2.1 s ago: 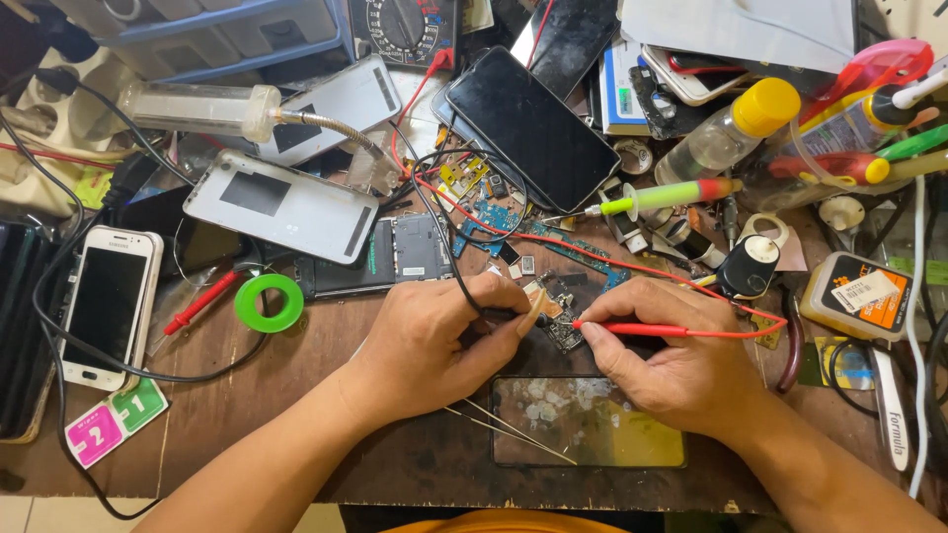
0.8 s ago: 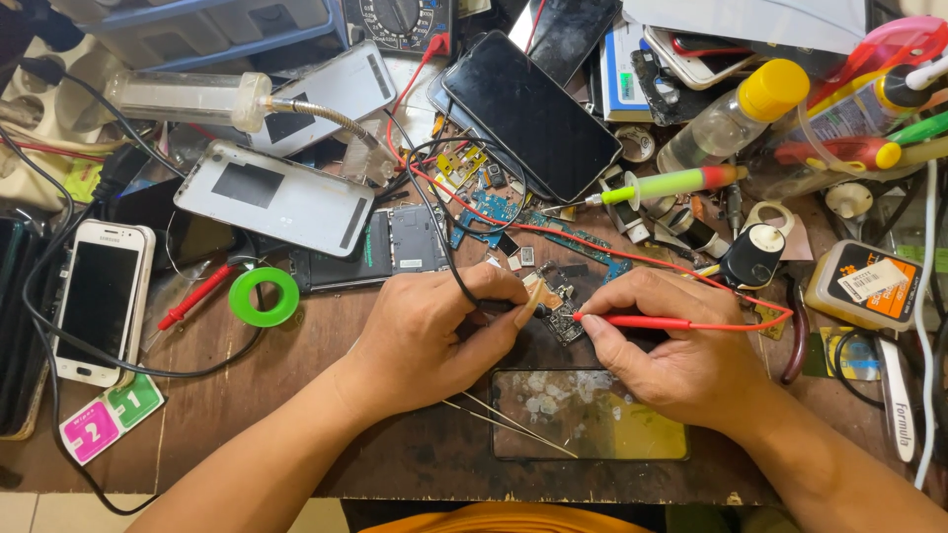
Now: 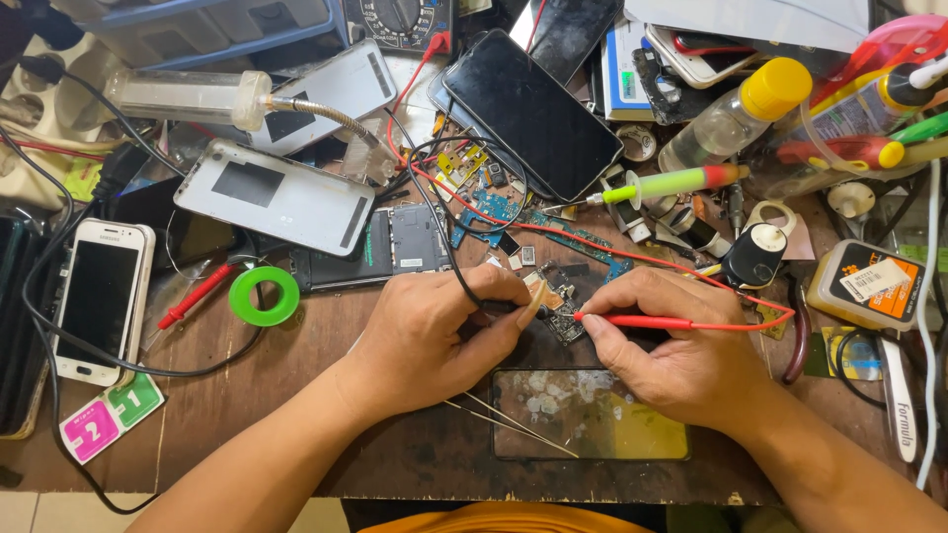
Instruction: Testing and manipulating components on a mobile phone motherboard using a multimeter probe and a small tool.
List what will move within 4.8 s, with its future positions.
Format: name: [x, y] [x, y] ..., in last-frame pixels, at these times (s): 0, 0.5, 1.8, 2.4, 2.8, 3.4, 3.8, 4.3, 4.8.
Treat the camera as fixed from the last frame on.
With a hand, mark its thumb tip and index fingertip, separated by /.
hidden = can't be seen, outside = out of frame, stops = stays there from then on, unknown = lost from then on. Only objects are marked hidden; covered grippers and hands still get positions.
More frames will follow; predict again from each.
red multimeter probe: [634, 321] [633, 321] [658, 307] [654, 312] [643, 319] stops
black multimeter probe: [502, 308] [502, 308] [453, 273] [464, 272] [484, 290] [499, 306] stops
left hand: [527, 307]/[518, 304] [527, 309]/[519, 303] [462, 263]/[457, 266] [476, 269]/[469, 264] [511, 296]/[508, 285] [528, 313]/[520, 300] [530, 311]/[519, 296] [532, 312]/[519, 301] [533, 313]/[524, 302]
right hand: [587, 318]/[590, 313] [588, 318]/[588, 313] [611, 302]/[613, 298] [609, 311]/[610, 308] [600, 318]/[596, 302] [601, 318]/[592, 313] stops

